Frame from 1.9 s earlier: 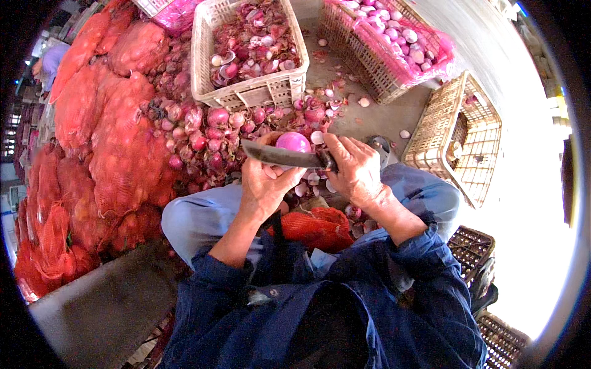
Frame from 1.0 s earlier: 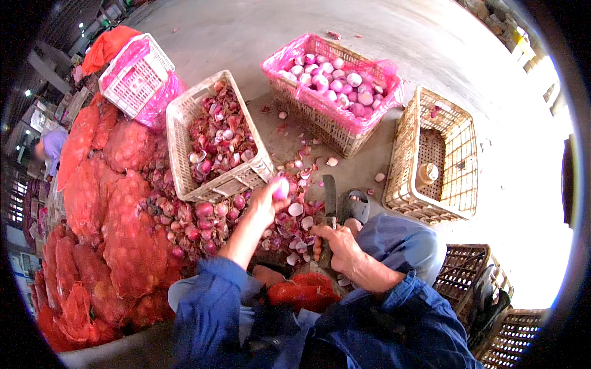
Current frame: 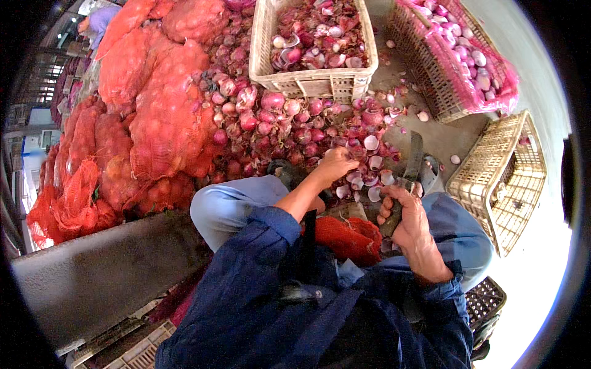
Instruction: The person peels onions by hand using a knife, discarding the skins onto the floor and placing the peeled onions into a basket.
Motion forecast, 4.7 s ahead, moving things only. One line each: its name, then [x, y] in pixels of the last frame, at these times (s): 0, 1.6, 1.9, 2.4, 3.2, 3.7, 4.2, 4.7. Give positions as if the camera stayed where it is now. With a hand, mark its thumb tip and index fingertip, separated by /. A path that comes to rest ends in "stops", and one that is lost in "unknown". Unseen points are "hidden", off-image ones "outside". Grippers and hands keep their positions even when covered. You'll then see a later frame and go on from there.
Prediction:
knife with dark curved blade: [411, 172] [378, 184] [378, 174] [420, 156] [415, 167] [417, 181] [371, 179] [372, 182]
large red onion: hidden [390, 181] [382, 185] [378, 180] [389, 181] [382, 166] [382, 173] [366, 164]
left hand: [358, 165]/[352, 159] [388, 204]/[389, 149] [376, 196]/[387, 153] [374, 210]/[385, 146] [394, 199]/[394, 157] [366, 171]/[383, 138] [389, 201]/[385, 156] [384, 196]/[376, 152]
right hand: [393, 187]/[388, 189] [399, 204]/[411, 178] [394, 198]/[405, 176] [411, 182]/[415, 173] [396, 199]/[405, 184] [408, 191]/[424, 165] [389, 201]/[404, 172] [389, 201]/[400, 183]

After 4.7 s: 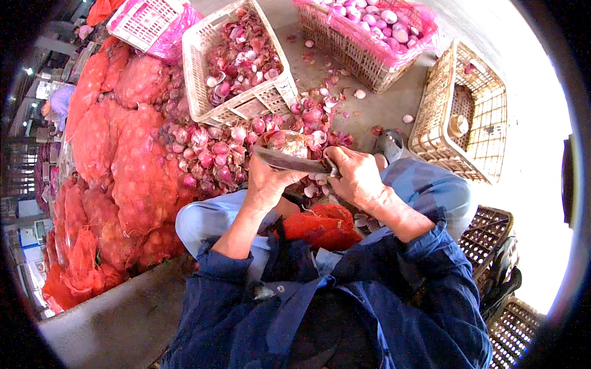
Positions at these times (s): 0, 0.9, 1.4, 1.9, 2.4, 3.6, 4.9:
knife with dark curved blade: [303, 165] [295, 154] [298, 149] [316, 139] [345, 107] [335, 129] [314, 157]
large red onion: [284, 151] [286, 154] [294, 154] [295, 158] [287, 155] [269, 134] [283, 150]
left hand: [310, 171]/[292, 138] [302, 166]/[296, 140] [306, 164]/[306, 141] [301, 174]/[300, 139] [296, 160]/[300, 139] [253, 134]/[267, 126] [262, 143]/[286, 128]
right hand: [327, 175]/[328, 155] [327, 169]/[329, 156] [329, 171]/[332, 151] [320, 182]/[316, 176] [332, 153]/[339, 130] [335, 154]/[344, 137] [307, 194]/[307, 194]

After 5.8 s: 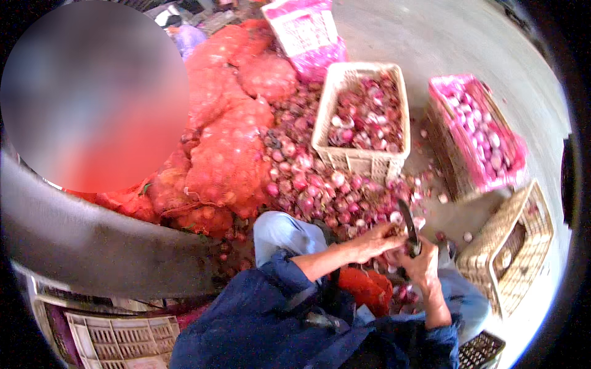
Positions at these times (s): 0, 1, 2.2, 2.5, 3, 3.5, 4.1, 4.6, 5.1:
knife with dark curved blade: [410, 229] [448, 222] [438, 219] [442, 215] [413, 218] [411, 225] [375, 230] [433, 213] [386, 223]
large red onion: [395, 242] [405, 249] [401, 234] [399, 250] [367, 213] [374, 214] [379, 221] [383, 220] [383, 216]
left hand: [402, 242]/[405, 229] [395, 244]/[400, 240] [400, 256]/[404, 216] [399, 268]/[406, 235] [363, 235]/[369, 187] [363, 232]/[373, 189] [365, 234]/[377, 200] [377, 239]/[384, 197] [373, 229]/[381, 194]
right hand: [394, 251]/[405, 240] [412, 249]/[417, 231] [404, 245]/[415, 229] [416, 241]/[419, 235] [403, 241]/[407, 240] [412, 246]/[422, 232] [401, 244]/[410, 219] [422, 236]/[427, 238] [411, 244]/[421, 225]

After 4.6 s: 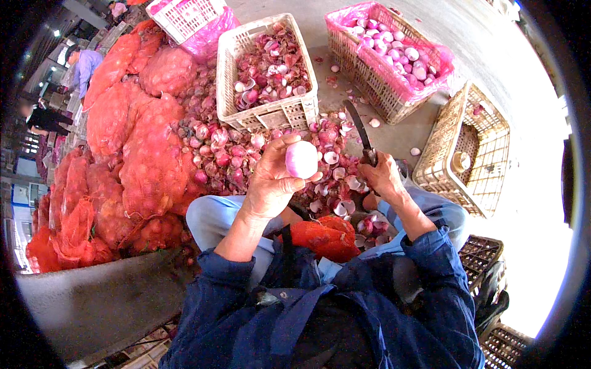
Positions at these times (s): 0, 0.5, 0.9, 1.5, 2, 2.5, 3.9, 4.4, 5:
knife with dark curved blade: [363, 137] [312, 163] [372, 150] [388, 137] [386, 136] [370, 133] [369, 121] [341, 147] [368, 136]
large red onion: [301, 160] [301, 155] [294, 151] [336, 109] hidden hidden hidden hidden hidden
pale yellowish onion: hidden hidden hidden hidden hidden hidden [300, 132] [330, 179] [338, 177]
left hand: [301, 182]/[295, 135] [294, 173]/[292, 133] [288, 165]/[289, 132] [338, 101]/[341, 101] [347, 74]/[339, 71] [307, 191]/[304, 193] [311, 140]/[303, 122] [335, 183]/[336, 164] [347, 197]/[336, 161]
right hand: [360, 164]/[367, 164] [350, 174]/[352, 152] [364, 158]/[370, 147] [377, 164]/[378, 163] [371, 162]/[372, 162] [349, 170]/[350, 166] [351, 153]/[355, 146] [337, 181]/[338, 171] [355, 166]/[352, 164]

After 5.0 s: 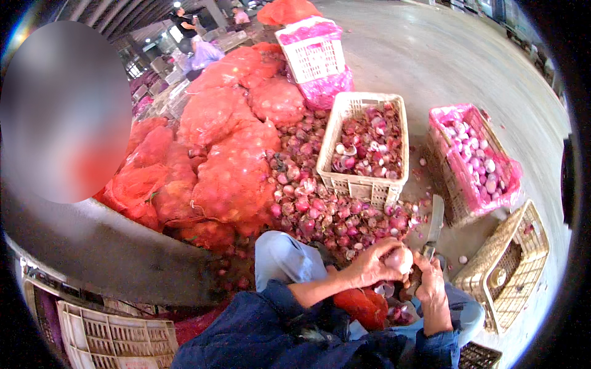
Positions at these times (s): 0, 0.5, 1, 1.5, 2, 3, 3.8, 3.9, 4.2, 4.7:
knife with dark curved blade: [433, 233] [399, 254] [386, 247] [426, 257] [385, 248] [434, 242] [429, 248] [424, 247] [429, 245] [439, 242]
pale yellowish onion: [398, 260] [393, 240] [395, 243] [392, 238] [391, 242] [404, 259] [397, 267] [398, 272] stops
left hand: [399, 278]/[402, 247] [391, 255]/[391, 227] [388, 253]/[398, 235] [385, 241]/[396, 228] [385, 251]/[392, 230] [396, 272]/[405, 245] [396, 286]/[411, 248] [397, 288]/[414, 248] [395, 284]/[412, 248] [396, 287]/[415, 255]
right hand: [415, 255]/[413, 253] [408, 271]/[422, 244] [402, 266]/[415, 242] [415, 259]/[425, 245] [400, 267]/[410, 248] [401, 270]/[405, 260] [400, 279]/[409, 261] [401, 282]/[407, 263] [404, 280]/[408, 266] [410, 275]/[416, 269]

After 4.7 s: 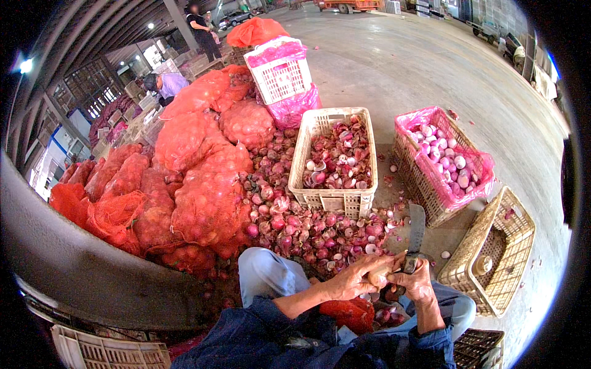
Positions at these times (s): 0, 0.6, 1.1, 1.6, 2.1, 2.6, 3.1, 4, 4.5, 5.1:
knife with dark curved blade: [415, 242] [427, 235] [396, 246] [361, 252] [356, 252] [418, 233] [400, 239] [401, 241] [398, 242] [365, 257]
pale yellowish onion: [380, 275] [382, 276] [353, 236] [359, 244] [361, 246] [358, 246] [350, 241] [348, 238] [342, 230] [354, 241]
left hand: [378, 289]/[392, 256] [380, 291]/[393, 259] [358, 245]/[356, 222] [361, 258]/[364, 234] [358, 256]/[363, 236] [353, 249]/[360, 231] [344, 241]/[357, 227] [343, 243]/[352, 223] [338, 237]/[348, 220] [344, 244]/[358, 228]
right hand: [390, 276]/[395, 269] [401, 268]/[403, 261] [395, 260]/[402, 245] [384, 267]/[389, 240] [384, 263]/[387, 249] [406, 250]/[412, 243] [389, 262]/[392, 262] [395, 262]/[400, 258] [387, 265]/[394, 255] [368, 277]/[376, 259]

